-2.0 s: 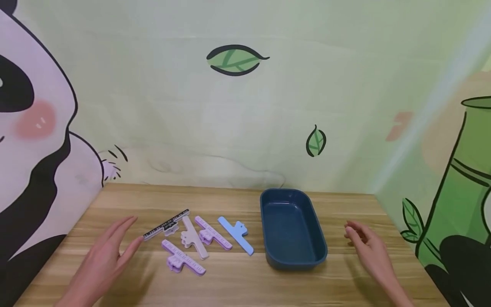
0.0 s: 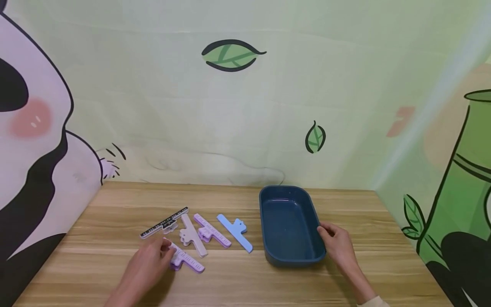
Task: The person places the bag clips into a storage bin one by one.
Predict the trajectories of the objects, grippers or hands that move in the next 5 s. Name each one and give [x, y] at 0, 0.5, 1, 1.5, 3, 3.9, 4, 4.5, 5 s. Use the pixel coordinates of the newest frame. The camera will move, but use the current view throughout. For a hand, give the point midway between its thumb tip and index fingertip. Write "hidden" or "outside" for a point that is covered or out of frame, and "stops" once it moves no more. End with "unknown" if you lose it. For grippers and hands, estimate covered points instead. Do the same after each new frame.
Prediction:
purple bag clip: [183, 257] [183, 257] [182, 255] [180, 258] [170, 234] [198, 225] [204, 224] [230, 220] [250, 218]
left hand: [176, 241] [180, 248] [182, 249] [179, 249] [173, 222] [200, 212] [206, 211] [228, 208] [247, 207]

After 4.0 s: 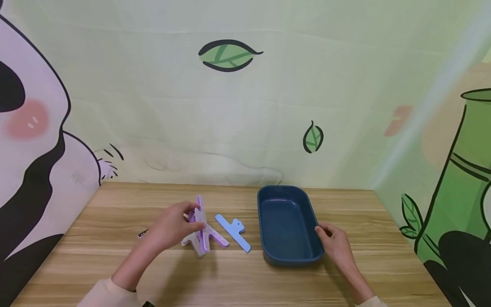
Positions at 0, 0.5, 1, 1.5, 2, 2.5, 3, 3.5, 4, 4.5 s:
purple bag clip: [202, 224] [228, 220] [247, 218] [268, 221] [284, 221] [297, 221] [301, 221] [300, 226] [301, 231] [301, 233]
left hand: [203, 211] [226, 208] [245, 207] [264, 207] [280, 209] [291, 208] [295, 209] [295, 216] stops

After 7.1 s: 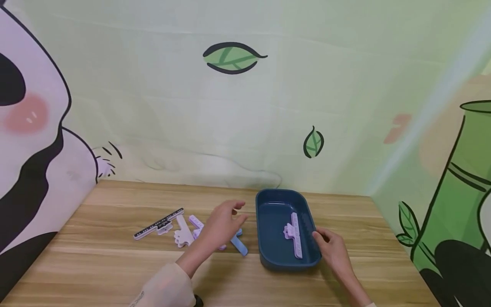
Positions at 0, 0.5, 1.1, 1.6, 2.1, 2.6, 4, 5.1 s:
purple bag clip: [204, 231] [204, 231] [204, 231] [204, 231] [204, 231] [204, 231] [208, 231] [210, 223]
left hand: [243, 205] [221, 207] [202, 211] [199, 214] [199, 220] [202, 225] [205, 231] [206, 220]

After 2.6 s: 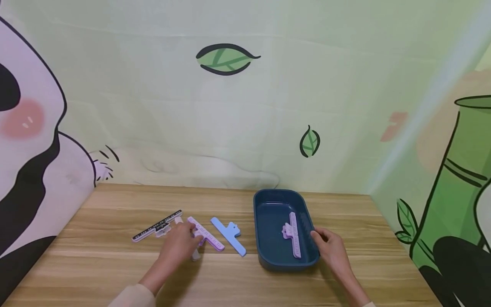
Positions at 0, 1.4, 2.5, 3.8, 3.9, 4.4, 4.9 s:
purple bag clip: [205, 234] [206, 232] [207, 224] [219, 220] [221, 221] [237, 220] [250, 220]
left hand: [200, 226] [203, 232] [204, 221] [215, 215] [217, 215] [231, 214] [244, 213]

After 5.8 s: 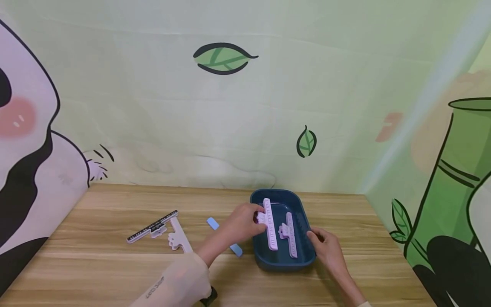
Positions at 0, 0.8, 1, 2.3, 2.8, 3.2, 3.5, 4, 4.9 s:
purple bag clip: [269, 223] [278, 225] [280, 225] [288, 234] [289, 238] [295, 240] stops
left hand: [262, 214] [271, 215] [272, 215] [283, 218] [287, 218] [284, 216] [284, 214] [278, 211] [252, 209]

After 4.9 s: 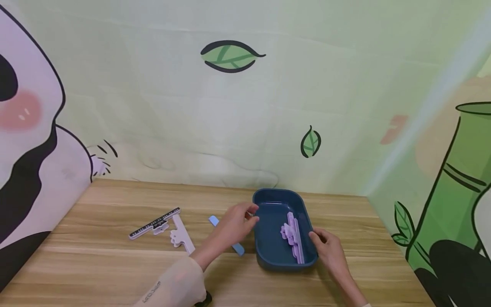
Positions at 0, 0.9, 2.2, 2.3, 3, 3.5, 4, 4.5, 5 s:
left hand: [255, 209] [226, 207] [190, 212] [187, 213] [179, 220] [178, 225] [180, 229] stops

